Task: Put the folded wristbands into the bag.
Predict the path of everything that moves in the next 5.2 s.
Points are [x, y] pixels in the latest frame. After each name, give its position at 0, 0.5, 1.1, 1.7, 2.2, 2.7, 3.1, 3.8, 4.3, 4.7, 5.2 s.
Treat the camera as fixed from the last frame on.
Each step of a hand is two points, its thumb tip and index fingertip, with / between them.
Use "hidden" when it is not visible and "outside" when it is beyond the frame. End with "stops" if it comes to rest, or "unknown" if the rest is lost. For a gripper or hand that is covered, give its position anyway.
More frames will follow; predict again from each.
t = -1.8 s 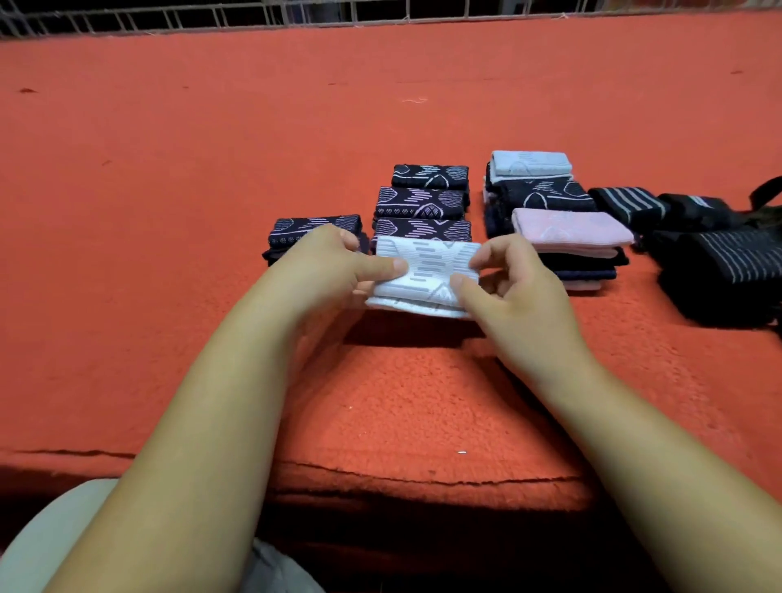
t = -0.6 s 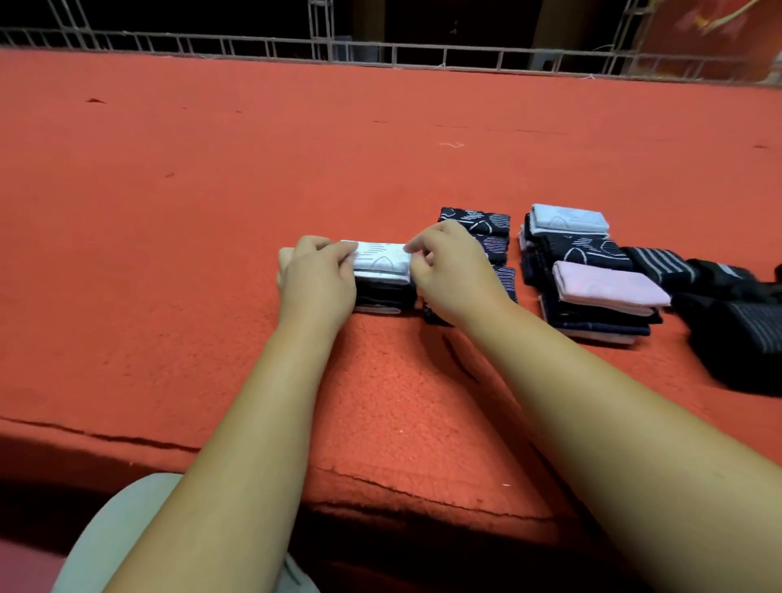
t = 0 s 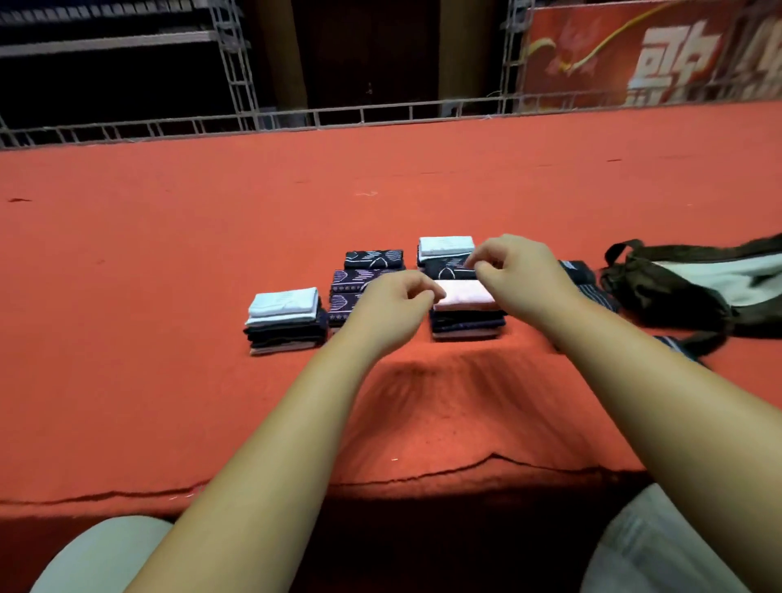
pink-topped wristband stack: [466, 306] [466, 306] [466, 306] [466, 306] [473, 303] [484, 317] [516, 291] [707, 240] [744, 227] [696, 262] [667, 248]
dark olive tote bag: [706, 284] [706, 284] [732, 285] [750, 280] [750, 280] [750, 280] [750, 280] [750, 280] [725, 289] [736, 278] [736, 276]
left hand: [424, 295]/[442, 298] [596, 289]/[615, 295] [612, 277]/[627, 272] [497, 275]/[505, 265] [466, 304]/[447, 306] [493, 330]/[469, 318] [504, 303]/[504, 264] [655, 226]/[658, 224] [641, 267]/[635, 274] [639, 235]/[655, 207] [658, 227]/[672, 196]
right hand: [484, 268]/[467, 270] [665, 280]/[644, 273] [689, 318]/[693, 294] [603, 277]/[589, 279] [496, 292]/[509, 308] [509, 315]/[510, 264] [528, 310]/[518, 269] [699, 248]/[703, 246] [741, 228]/[740, 230] [686, 270]/[681, 286] [663, 273]/[658, 282]

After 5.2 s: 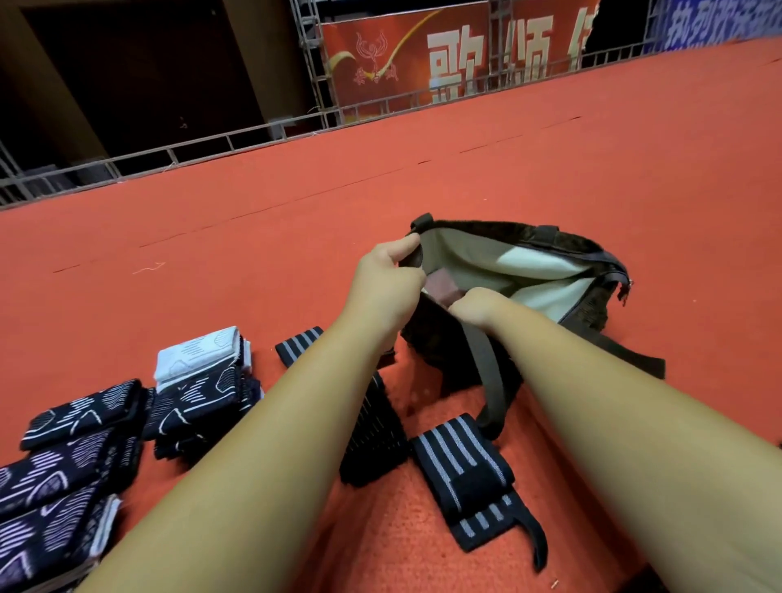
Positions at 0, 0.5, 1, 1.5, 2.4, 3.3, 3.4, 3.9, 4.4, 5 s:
pink-topped wristband stack: [442, 289] [439, 294] [458, 313] stops
black white-patterned wristband stack: [200, 407] [200, 407] [200, 407] [200, 407] [207, 405] [159, 444] [142, 444] [129, 387] [218, 354] [417, 299]
left hand: [410, 283]/[416, 237] [398, 285]/[439, 252] [390, 295]/[411, 267] [204, 365]/[229, 349] [161, 408]/[170, 419] [144, 451]/[129, 417] [120, 452]/[114, 411] [75, 354]/[131, 385] [181, 332]/[215, 335] [395, 292]/[390, 293]
right hand: [450, 315]/[450, 325] [440, 313]/[453, 322] [472, 287]/[455, 292] [284, 313]/[294, 328] [219, 401]/[244, 403] [176, 479]/[175, 374] [156, 487]/[155, 383] [89, 407]/[140, 384] [187, 355]/[205, 356] [415, 289]/[409, 279]

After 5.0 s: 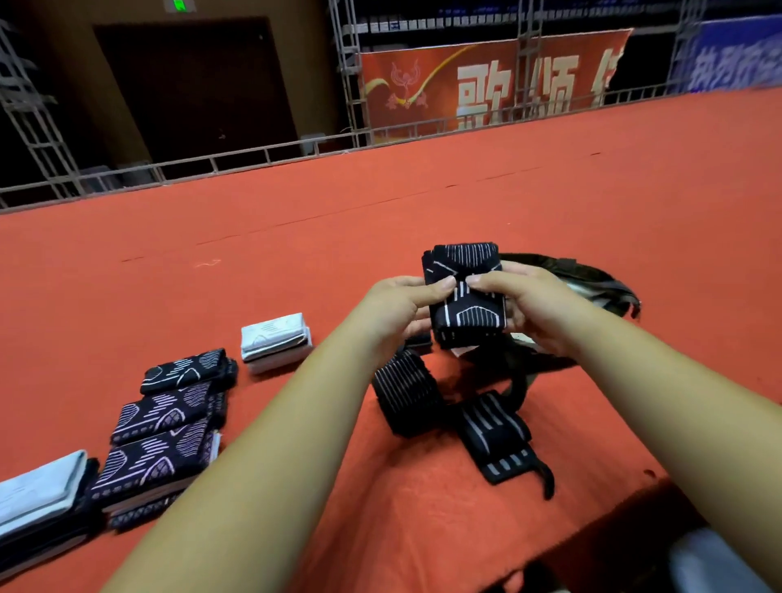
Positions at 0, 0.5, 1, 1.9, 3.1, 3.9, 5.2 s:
black white-patterned wristband stack: [466, 293] [553, 272] [513, 291] [499, 297] [517, 303] stops
dark olive tote bag: [556, 308] [556, 308] [528, 299] [521, 305] [531, 301] stops
left hand: [455, 285]/[446, 288] [479, 270]/[494, 275] [477, 239]/[490, 221] [463, 255]/[483, 228] [370, 292]/[385, 280] [264, 332]/[271, 328] [274, 378]/[259, 336]
right hand: [469, 284]/[462, 278] [560, 263]/[555, 261] [516, 277]/[511, 285] [493, 300]/[489, 285] [442, 265]/[424, 267] [292, 325]/[305, 341] [291, 365]/[293, 336]

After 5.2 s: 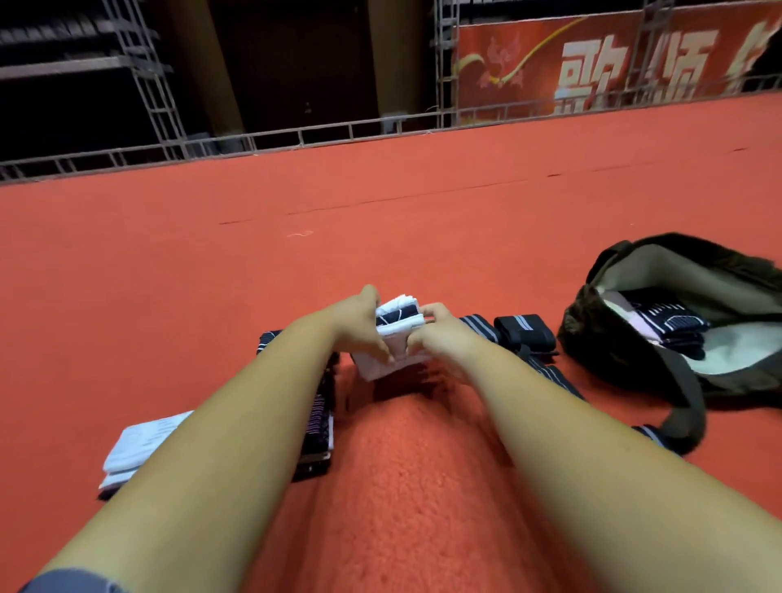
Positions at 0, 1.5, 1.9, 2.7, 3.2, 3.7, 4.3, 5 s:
white-topped wristband stack: [393, 335] outside [763, 285] [700, 297] [751, 314] [718, 294] [713, 298] [713, 298]
dark olive tote bag: [678, 320] [660, 334] [644, 339] [659, 342] [652, 330] [659, 320] [662, 318] [668, 313]
left hand: [389, 363]/[375, 315] [688, 264]/[696, 270] [699, 248]/[721, 245] [696, 278]/[716, 270] [711, 312]/[721, 324] [716, 322]/[708, 319] [661, 272]/[692, 285] [432, 300]/[452, 310]
right hand: [411, 353]/[411, 321] outside outside [713, 300]/[725, 322] outside outside outside [552, 288]/[553, 311]

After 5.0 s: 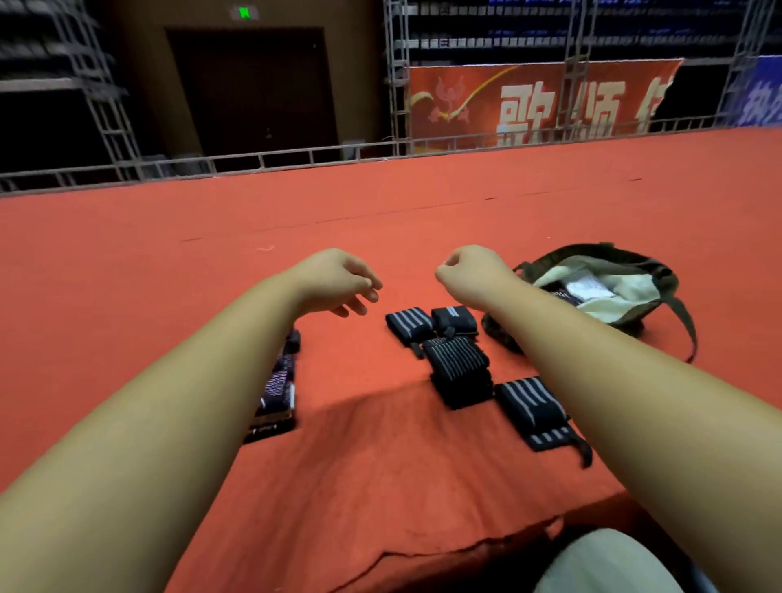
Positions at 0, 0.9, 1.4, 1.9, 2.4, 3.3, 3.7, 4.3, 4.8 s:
black purple-patterned wristband stack: [271, 401] [240, 409] [243, 417] [261, 373] [397, 271] [599, 247] [564, 266] [524, 276] [527, 277]
dark olive tote bag: [586, 293] [586, 293] [586, 293] [586, 293] [586, 293] [549, 327] [558, 316] stops
left hand: [362, 285]/[377, 292] [237, 403]/[234, 390] [236, 426]/[247, 385] [266, 388]/[270, 366] [382, 267]/[392, 273] [521, 289]/[526, 294] [505, 278]/[524, 260] [506, 260]/[519, 229] [512, 257]/[520, 230]
right hand: [446, 272]/[450, 290] [257, 409]/[281, 412] [258, 430]/[266, 405] [279, 368]/[289, 345] [407, 274]/[404, 275] [604, 247]/[594, 246] [567, 264]/[556, 264] [516, 286]/[532, 298] [510, 279]/[506, 268]

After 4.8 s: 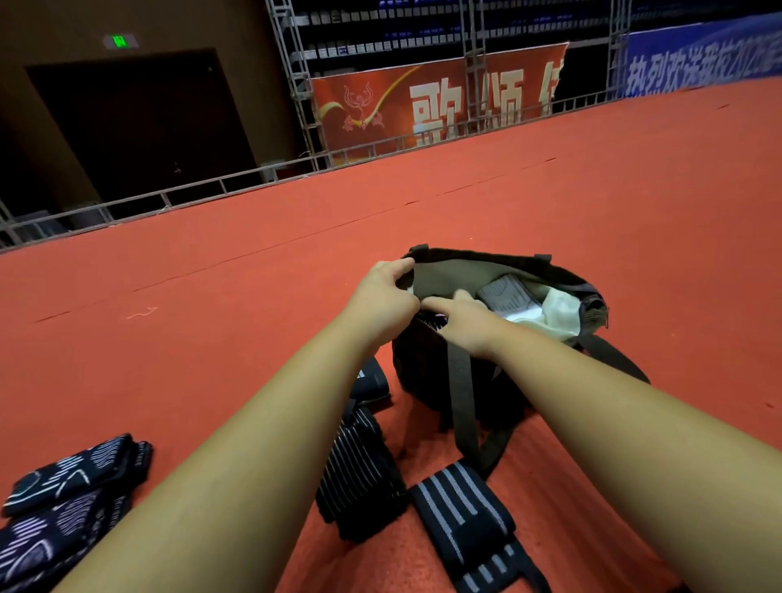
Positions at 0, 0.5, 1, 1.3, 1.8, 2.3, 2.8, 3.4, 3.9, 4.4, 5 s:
black purple-patterned wristband stack: [434, 319] [421, 315] [449, 333] stops
black purple-patterned wristband stack: [55, 536] [55, 536] [55, 536] [55, 536] [55, 536] [64, 552] [44, 579] [69, 471] [250, 351] [528, 265] [481, 295]
dark olive tote bag: [495, 333] [494, 336] [499, 310] [499, 310] [499, 310] [499, 310] [499, 310] [499, 310] [499, 310] [488, 335] [481, 344]
left hand: [407, 298]/[413, 257] [385, 305]/[411, 270] [344, 321]/[354, 295] [195, 395]/[219, 384] outside/[19, 525] [55, 566]/[64, 501] outside/[37, 523] [24, 500]/[30, 481] [226, 368]/[214, 360] [422, 286]/[430, 294] [420, 262]/[435, 244]
right hand: [412, 327]/[412, 305] [411, 326]/[411, 316] [423, 282]/[402, 286] [297, 346]/[270, 353] [107, 516]/[116, 534] [37, 563]/[88, 539] outside/[68, 562] [52, 445]/[72, 430] [246, 345]/[253, 341] [531, 256]/[523, 262] [486, 284]/[481, 294]

